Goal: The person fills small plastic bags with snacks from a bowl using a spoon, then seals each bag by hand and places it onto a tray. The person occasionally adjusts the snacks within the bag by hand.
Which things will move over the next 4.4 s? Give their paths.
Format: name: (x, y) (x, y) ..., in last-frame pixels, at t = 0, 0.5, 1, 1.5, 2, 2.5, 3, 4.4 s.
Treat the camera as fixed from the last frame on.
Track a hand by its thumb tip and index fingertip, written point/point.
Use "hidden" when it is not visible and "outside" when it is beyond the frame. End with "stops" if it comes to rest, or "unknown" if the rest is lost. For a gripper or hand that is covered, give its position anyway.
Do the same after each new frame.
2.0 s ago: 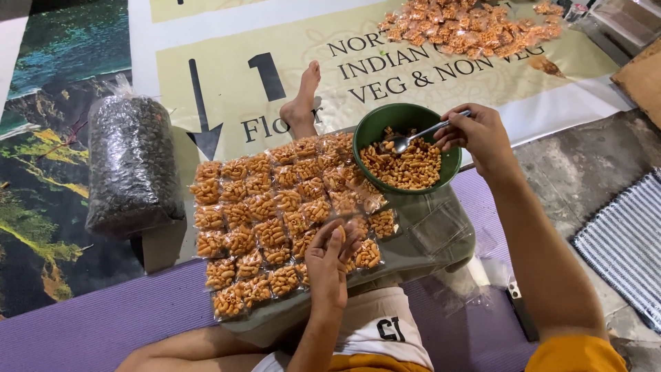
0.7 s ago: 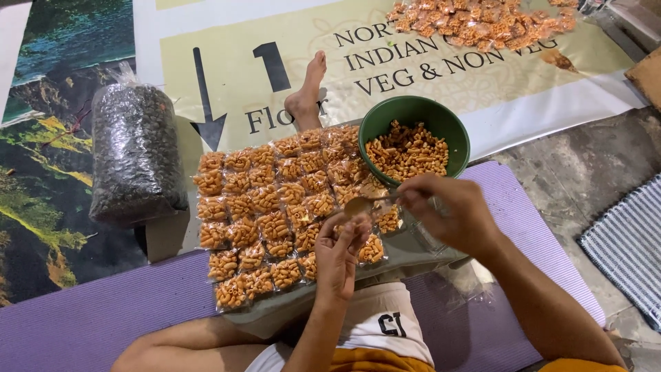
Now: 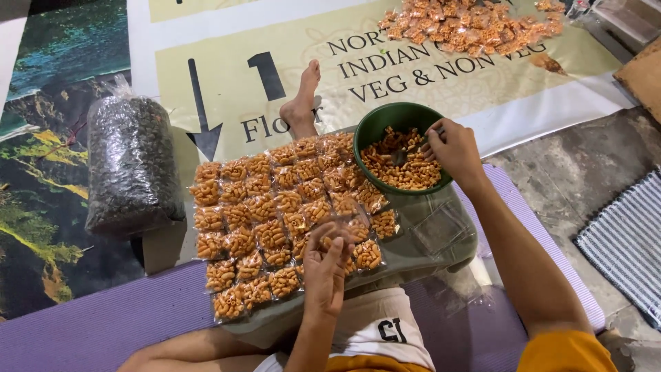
metal spoon: (416, 147) (409, 141) (419, 132) (420, 129) (411, 157) (388, 187) (378, 199) (414, 192)
small clear plastic snack bag: (339, 235) (340, 235) (340, 236) (341, 232) (340, 227) (346, 218) (340, 226) (338, 235)
left hand: (340, 242)/(332, 225) (341, 243)/(331, 226) (332, 242)/(332, 225) (335, 239)/(332, 222) (336, 232)/(333, 217) (338, 230)/(335, 214) (337, 230)/(336, 217) (324, 238)/(328, 219)
right hand: (430, 134)/(427, 136) (423, 126)/(419, 132) (436, 120)/(431, 122) (441, 117)/(436, 119) (441, 131)/(433, 136) (410, 180)/(405, 175) (400, 186)/(389, 182) (436, 178)/(431, 177)

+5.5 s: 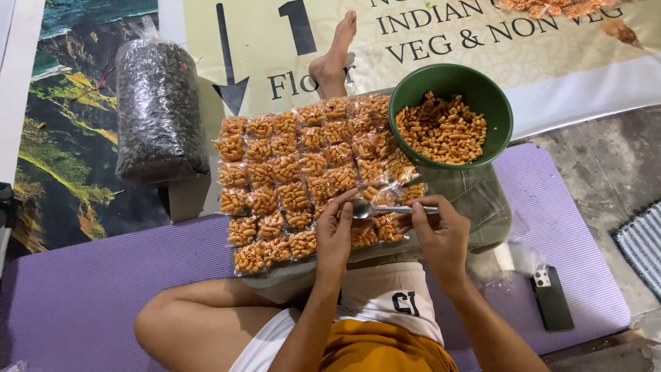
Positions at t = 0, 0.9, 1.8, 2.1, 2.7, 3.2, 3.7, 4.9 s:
metal spoon: (393, 209) (377, 222) (411, 186) (400, 203) (450, 177) (476, 126) (456, 118) (447, 120)
small clear plastic snack bag: (370, 199) (357, 191) (357, 204) (359, 210) stops
left hand: (347, 204)/(355, 189) (321, 201)/(338, 187) (341, 209)/(350, 195) (344, 206)/(354, 196) (343, 205)/(355, 197) (356, 212)/(353, 195) stops
right hand: (414, 202)/(405, 202) (408, 217)/(396, 219) (432, 184)/(424, 181) (423, 207)/(416, 204) (491, 173)/(492, 166) (496, 110)/(493, 112) (480, 98)/(473, 107) (469, 97)/(463, 105)

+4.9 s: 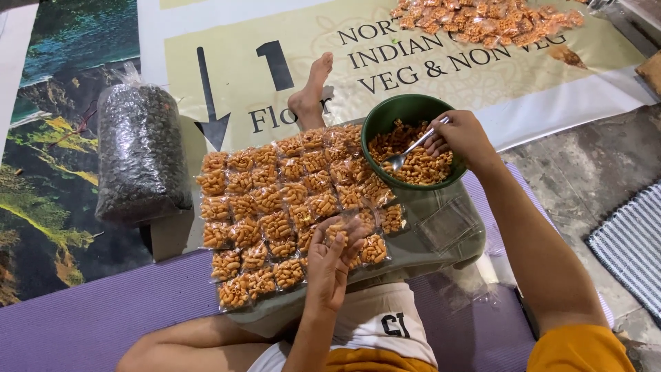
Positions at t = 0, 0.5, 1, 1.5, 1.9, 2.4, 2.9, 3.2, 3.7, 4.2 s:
metal spoon: (417, 144) (433, 135) (395, 190) (390, 211) (428, 167) (419, 142) (422, 138) (425, 138) (422, 146) (428, 144)
small clear plastic snack bag: (344, 231) (347, 223) (351, 216) (355, 220) (349, 226) (350, 230) stops
left hand: (341, 235)/(338, 219) (341, 222)/(338, 210) (347, 222)/(343, 209) (349, 223)/(351, 210) (343, 223)/(348, 211) (335, 228)/(344, 217) (339, 230)/(344, 216) stops
right hand: (435, 122)/(430, 129) (462, 107)/(455, 114) (410, 184)/(406, 178) (414, 215)/(408, 215) (476, 159)/(468, 165) (430, 129)/(427, 135) (433, 123)/(426, 129) (435, 121)/(432, 127) stops

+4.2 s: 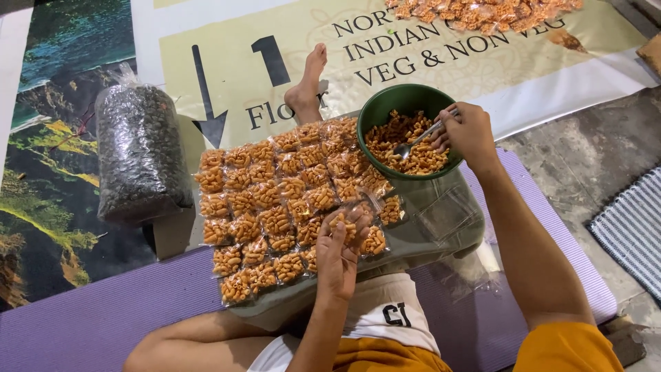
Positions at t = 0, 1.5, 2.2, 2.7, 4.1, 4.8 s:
metal spoon: (424, 134) (390, 202) (438, 168) (440, 162) (425, 161) (442, 154)
left hand: (339, 224)/(342, 212) (346, 221)/(350, 206) (339, 219)/(345, 205) (336, 218)/(333, 201) (337, 220)/(332, 206) (330, 220)/(335, 206)
right hand: (433, 114)/(428, 122) (413, 200)/(406, 202) (490, 158)/(479, 162) (462, 154)/(454, 155) (450, 152)/(438, 155) (472, 146)/(460, 146)

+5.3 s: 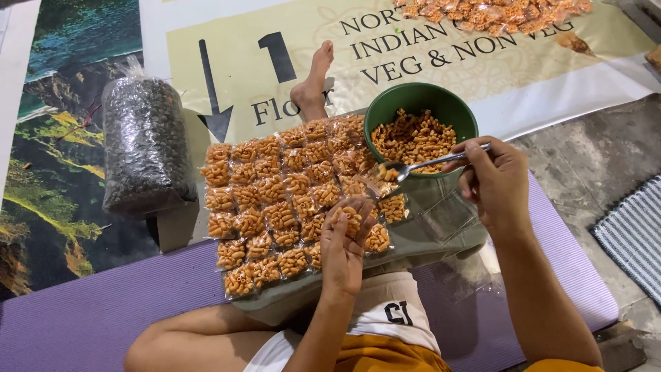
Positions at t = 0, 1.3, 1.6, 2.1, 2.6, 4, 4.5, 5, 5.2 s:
metal spoon: (434, 161) (446, 165) (430, 173) (416, 166) stops
small clear plastic snack bag: (350, 216) (351, 216) (355, 216) (352, 228) (355, 228) (355, 234) (357, 243) (357, 247) (349, 237)
left hand: (341, 213)/(346, 199) (349, 216)/(350, 204) (344, 214)/(350, 198) (351, 221)/(352, 216) (361, 225)/(359, 218) (354, 224)/(357, 221) (352, 229)/(360, 225) (367, 262)/(360, 233) (343, 237)/(347, 230)
right hand: (474, 143)/(461, 149) (459, 169)/(458, 171) (432, 173)/(438, 173) (373, 228)/(368, 216) (374, 222)/(372, 223) (374, 221)/(363, 219) (376, 226)/(372, 221) (373, 227)/(365, 220) (377, 223)/(359, 225)

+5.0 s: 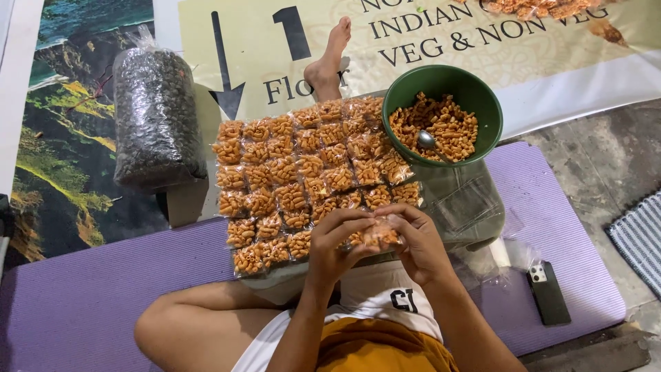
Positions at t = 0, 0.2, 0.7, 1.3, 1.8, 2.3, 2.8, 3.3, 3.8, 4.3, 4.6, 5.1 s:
small clear plastic snack bag: (376, 235) (369, 224) (379, 220) (417, 221) (413, 218) (408, 218) (416, 217) stops
empty clear plastic bag: (465, 206) (465, 206) (465, 206) (465, 206) (465, 206) (465, 206) (465, 206) (465, 206) (472, 199) (476, 199) (479, 198) (483, 197)
left hand: (381, 250)/(375, 221) (357, 225)/(362, 218) (378, 221)/(372, 212) (398, 232)/(396, 233) (398, 247)/(398, 249) (398, 249)/(398, 252) (395, 250)/(395, 252) (395, 248)/(397, 250) (394, 248)/(397, 250) (400, 249)/(401, 252) (444, 255)/(446, 248) (459, 252)/(472, 229)
right hand: (387, 216)/(380, 209) (393, 212)/(373, 213) (391, 223)/(387, 213) (422, 218)/(426, 213) (422, 210)/(429, 202) (410, 224)/(415, 220) (445, 222)/(453, 215) (451, 225)/(459, 223) (459, 221)/(466, 224) (468, 219)/(474, 224) (474, 218)/(475, 218) (482, 215)/(481, 211)

